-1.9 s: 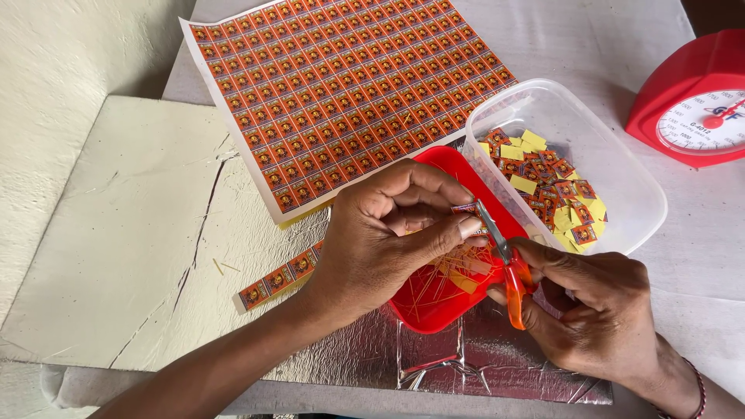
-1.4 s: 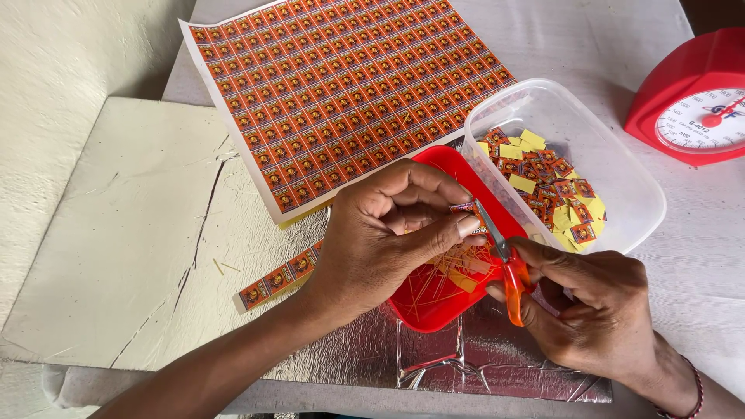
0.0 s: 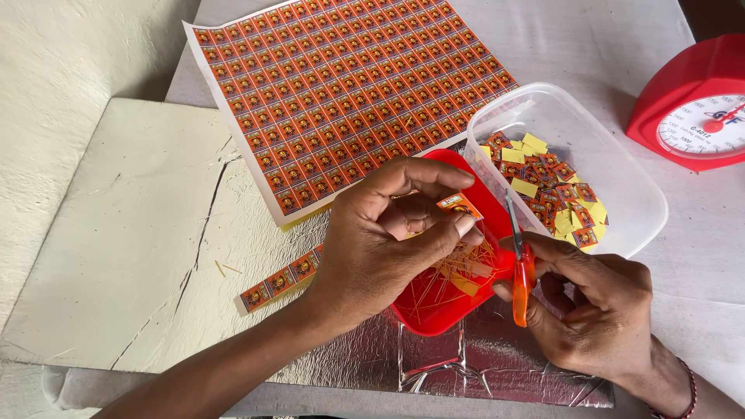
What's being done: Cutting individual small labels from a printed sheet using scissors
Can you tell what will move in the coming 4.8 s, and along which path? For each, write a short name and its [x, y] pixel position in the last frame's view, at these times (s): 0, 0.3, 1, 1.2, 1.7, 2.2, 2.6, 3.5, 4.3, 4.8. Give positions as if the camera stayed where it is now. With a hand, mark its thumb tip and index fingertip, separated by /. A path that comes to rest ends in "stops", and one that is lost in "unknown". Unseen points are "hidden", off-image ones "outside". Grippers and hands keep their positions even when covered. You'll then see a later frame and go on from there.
small orange label: [461, 208] [471, 221] [476, 224] [475, 225] [475, 223] [471, 222] [473, 224] [471, 223] [469, 221] [463, 210]
left hand: [470, 225]/[463, 188] [476, 240]/[472, 211] [479, 246]/[477, 218] [478, 242]/[476, 217] [479, 244]/[477, 217] [478, 241]/[473, 217] [478, 242]/[475, 217] [479, 241]/[472, 217] [479, 239]/[470, 216] [471, 226]/[463, 202]
right hand: [496, 290]/[512, 244] [493, 311]/[512, 250] [492, 302]/[510, 249] [491, 302]/[511, 249] [492, 300]/[512, 248] [496, 291]/[515, 250] [493, 304]/[512, 249] [500, 291]/[515, 248] [511, 283]/[517, 248] [498, 308]/[519, 256]

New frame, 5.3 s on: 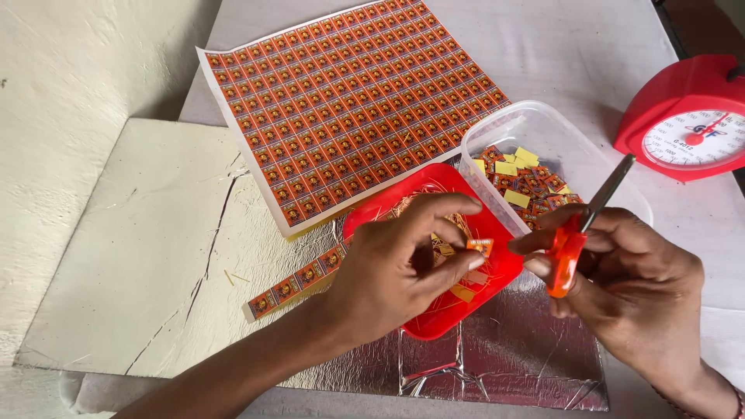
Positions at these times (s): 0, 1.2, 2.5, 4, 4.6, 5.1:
orange-handled scissors: [579, 233] [629, 193] [671, 299] [521, 274] [516, 265] [514, 266]
strip of orange labels: [298, 283] [347, 208] hidden [409, 206] [412, 229] [415, 237]
left hand: [481, 262]/[475, 213] [366, 218]/[357, 165] unknown
right hand: [540, 271]/[551, 229] [619, 216]/[621, 181] [635, 300]/[645, 295] [525, 314]/[498, 270] [520, 303]/[493, 258] [522, 299]/[483, 264]

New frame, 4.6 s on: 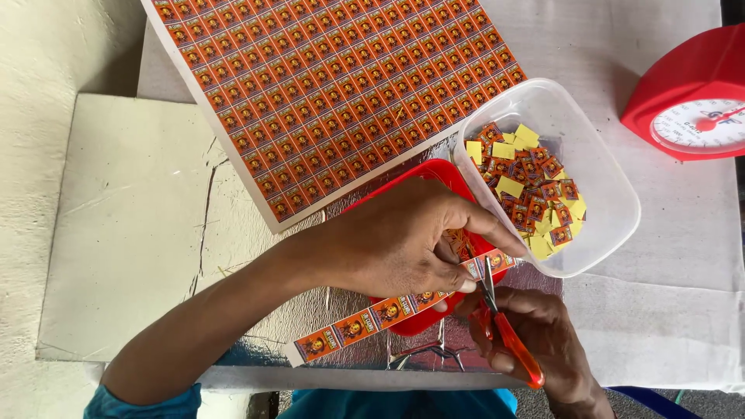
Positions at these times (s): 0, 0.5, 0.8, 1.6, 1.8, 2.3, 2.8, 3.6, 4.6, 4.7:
right hand: [495, 362]/[476, 302] [496, 361]/[466, 302] [495, 359]/[465, 305] [497, 364]/[456, 312] [499, 362]/[457, 307] [498, 361]/[465, 308] [496, 361]/[475, 307] [489, 358]/[481, 303] [479, 352]/[465, 314] [476, 352]/[468, 315]

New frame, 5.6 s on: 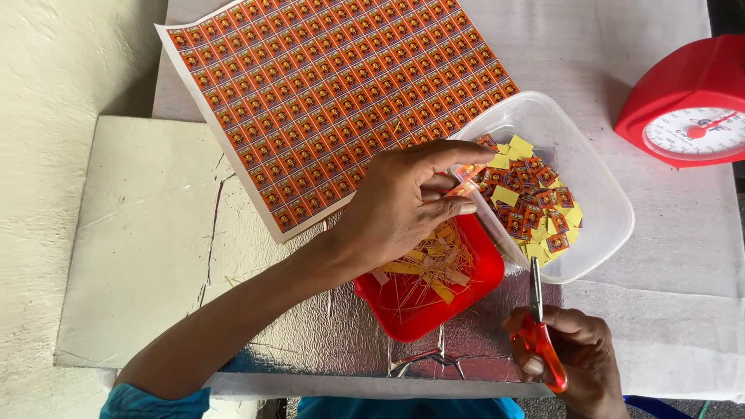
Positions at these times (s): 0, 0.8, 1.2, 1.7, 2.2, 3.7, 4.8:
orange-handled scissors: [539, 326] [520, 320] [530, 322] [518, 315] stops
small orange label: [466, 178] [490, 231] [505, 257] [506, 263] stops
left hand: [475, 208]/[492, 153] [497, 228]/[500, 201] [504, 258]/[516, 250] [516, 265]/[510, 257] stops
right hand: [527, 363]/[528, 317] [498, 358]/[497, 319] [516, 362]/[498, 316] [496, 351]/[489, 303] [506, 354]/[491, 312] [502, 349]/[497, 313] [501, 349]/[491, 318]

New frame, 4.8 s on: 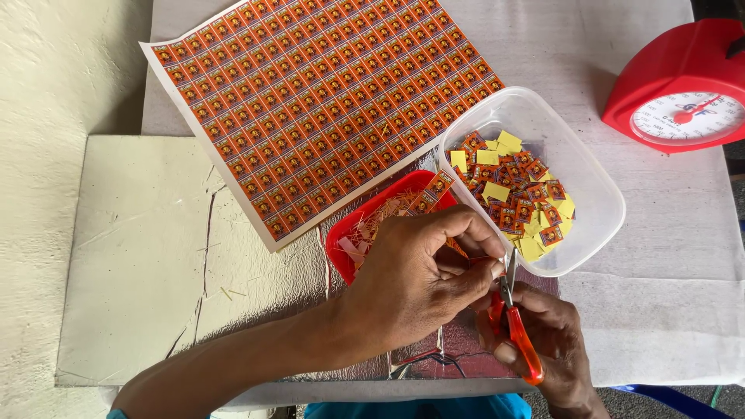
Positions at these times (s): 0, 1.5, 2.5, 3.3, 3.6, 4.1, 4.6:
orange-handled scissors: [510, 310] [507, 308] [472, 318] [482, 312] [498, 316] [502, 312] [502, 310]
small orange label: [490, 263] [492, 262] [451, 287] [467, 244] [474, 249] [488, 261] [488, 261]
left hand: [499, 263]/[497, 257] [496, 264]/[497, 256] [454, 283]/[453, 240] [469, 242]/[469, 231] [477, 249]/[475, 238] [489, 264]/[490, 251] [492, 264]/[491, 252]
right hand: [493, 348]/[483, 316] [485, 343]/[478, 312] [466, 358]/[451, 329] [470, 349]/[459, 328] [495, 355]/[472, 318] [495, 353]/[482, 290] [498, 353]/[493, 297]

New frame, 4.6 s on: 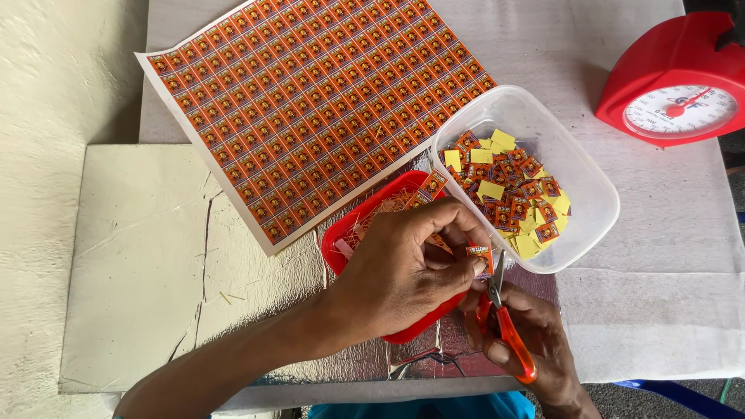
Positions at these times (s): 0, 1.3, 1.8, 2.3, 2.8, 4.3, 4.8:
orange-handled scissors: [498, 308] [500, 311] [500, 310] [499, 307] [498, 306] [476, 314] [471, 317]
small orange label: [480, 260] [482, 262] [483, 262] [483, 259] [481, 259] [459, 274] [454, 279]
left hand: [484, 262]/[482, 250] [485, 262]/[485, 252] [485, 262]/[485, 252] [483, 261]/[488, 248] [484, 260]/[483, 247] [458, 268]/[460, 236] [454, 272]/[460, 242]
right hand: [494, 351]/[489, 296] [495, 352]/[474, 285] [494, 351]/[476, 292] [488, 345]/[476, 288] [485, 344]/[476, 292] [465, 351]/[452, 329] [460, 354]/[447, 335]

